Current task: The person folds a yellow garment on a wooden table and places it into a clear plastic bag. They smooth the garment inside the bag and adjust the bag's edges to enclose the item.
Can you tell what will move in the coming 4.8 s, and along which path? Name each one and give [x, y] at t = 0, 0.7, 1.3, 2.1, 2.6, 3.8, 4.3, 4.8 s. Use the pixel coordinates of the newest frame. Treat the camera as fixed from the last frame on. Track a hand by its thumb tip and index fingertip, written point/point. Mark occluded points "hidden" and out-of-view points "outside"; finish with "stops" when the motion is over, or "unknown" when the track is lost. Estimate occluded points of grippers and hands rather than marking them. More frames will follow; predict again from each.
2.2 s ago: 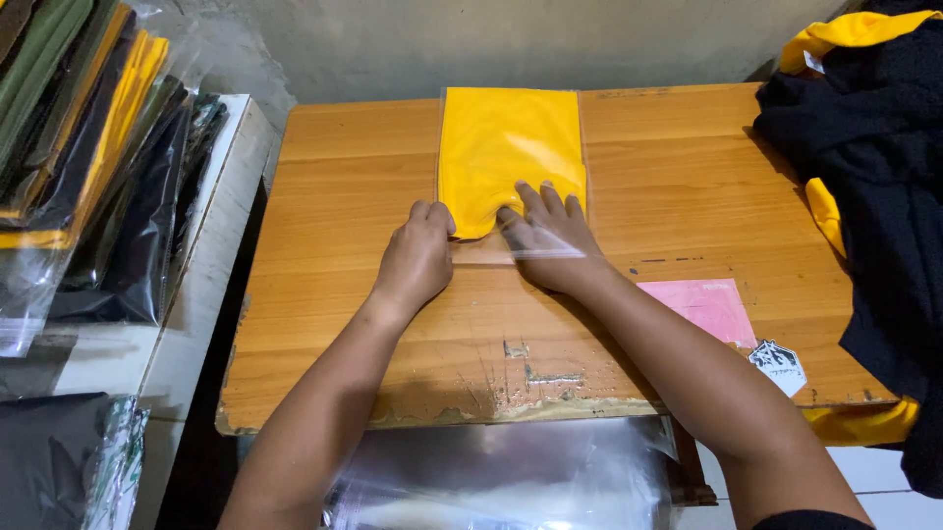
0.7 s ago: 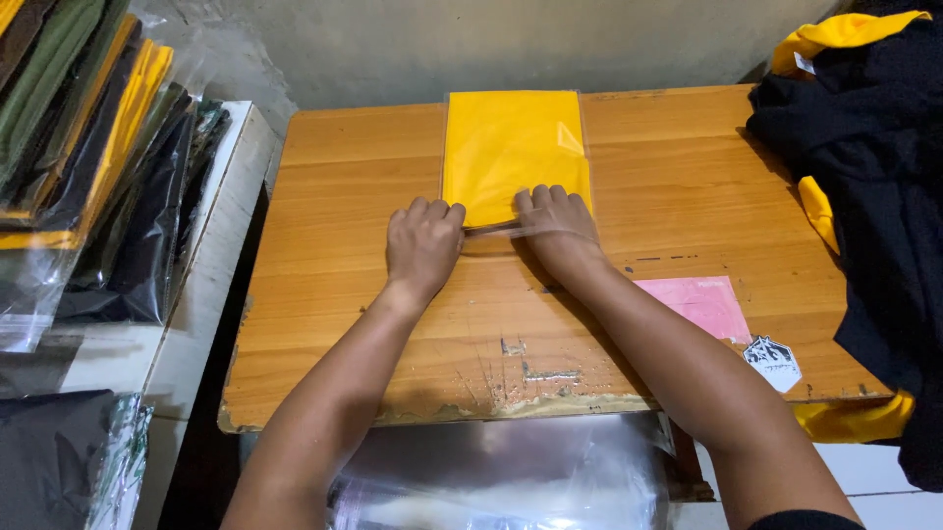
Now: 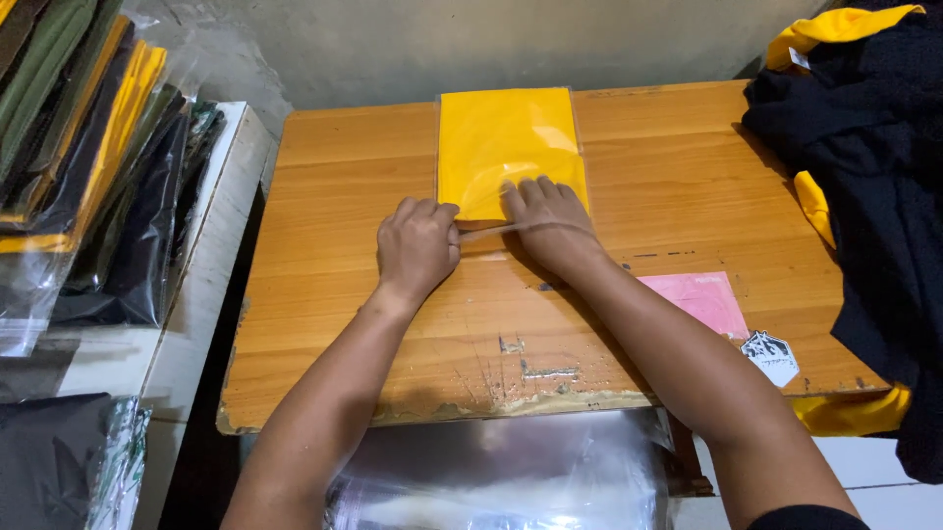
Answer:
yellow garment in clear plastic bag: [510, 160] [513, 170] [516, 175] [501, 227] [507, 242] [513, 249] [506, 244] [504, 244]
left hand: [448, 229]/[454, 217] [467, 245]/[475, 239] [473, 266]/[469, 267] [493, 252]/[486, 198] [468, 217]/[464, 214] [495, 195]/[460, 161] [510, 225]/[492, 191] [517, 253]/[492, 206]
right hand: [513, 229]/[516, 197] [485, 261]/[472, 211] [521, 272]/[552, 284] [503, 277]/[500, 196] [523, 233]/[525, 184] [501, 213]/[518, 154] [499, 272]/[506, 208] [499, 301]/[503, 212]

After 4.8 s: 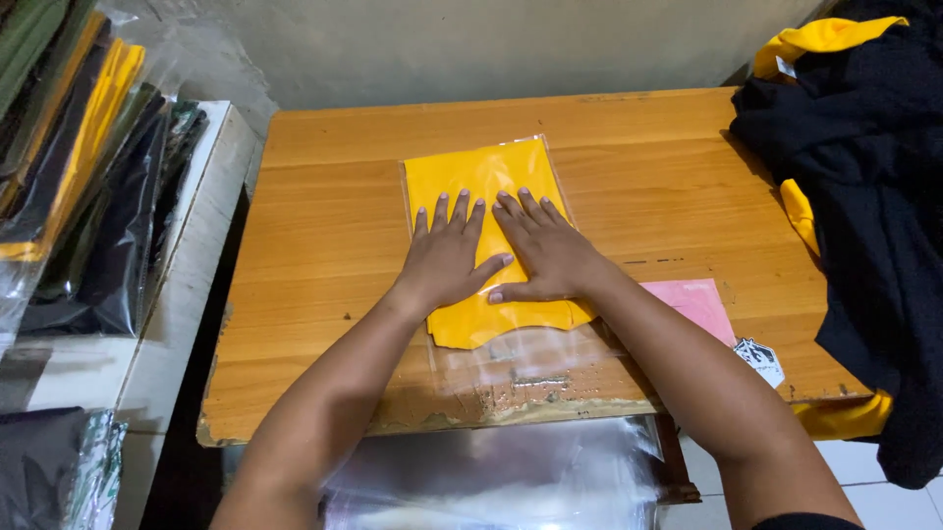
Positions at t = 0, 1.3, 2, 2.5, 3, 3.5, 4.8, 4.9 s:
yellow garment in clear plastic bag: [494, 246] [497, 250] [496, 249] [492, 237] [485, 239] [479, 240] [469, 245] [467, 241]
left hand: [506, 256]/[482, 208] [448, 353]/[465, 219] [445, 356]/[464, 224] [374, 279]/[410, 193] [485, 262]/[458, 208] [491, 252]/[490, 195] [478, 229]/[442, 186] [494, 238]/[462, 195]
right hand: [489, 304]/[493, 214] [559, 333]/[518, 221] [567, 343]/[526, 226] [527, 278]/[531, 239] [530, 253]/[531, 201] [527, 231]/[529, 186] [506, 225]/[513, 171] [495, 238]/[492, 191]

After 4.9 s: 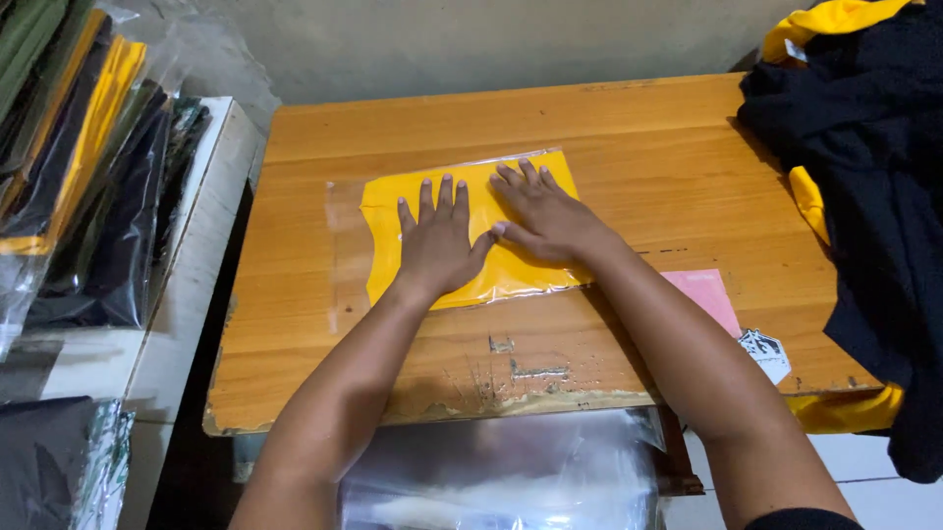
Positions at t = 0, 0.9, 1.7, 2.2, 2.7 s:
left hand: [493, 230]/[462, 188] [446, 240]/[384, 201] [481, 266]/[441, 210] [488, 280]/[451, 218] [536, 341]/[518, 340]
right hand: [495, 231]/[492, 183] [512, 210]/[531, 157] [547, 197]/[581, 155] [534, 217]/[563, 200] [554, 182]/[548, 179]

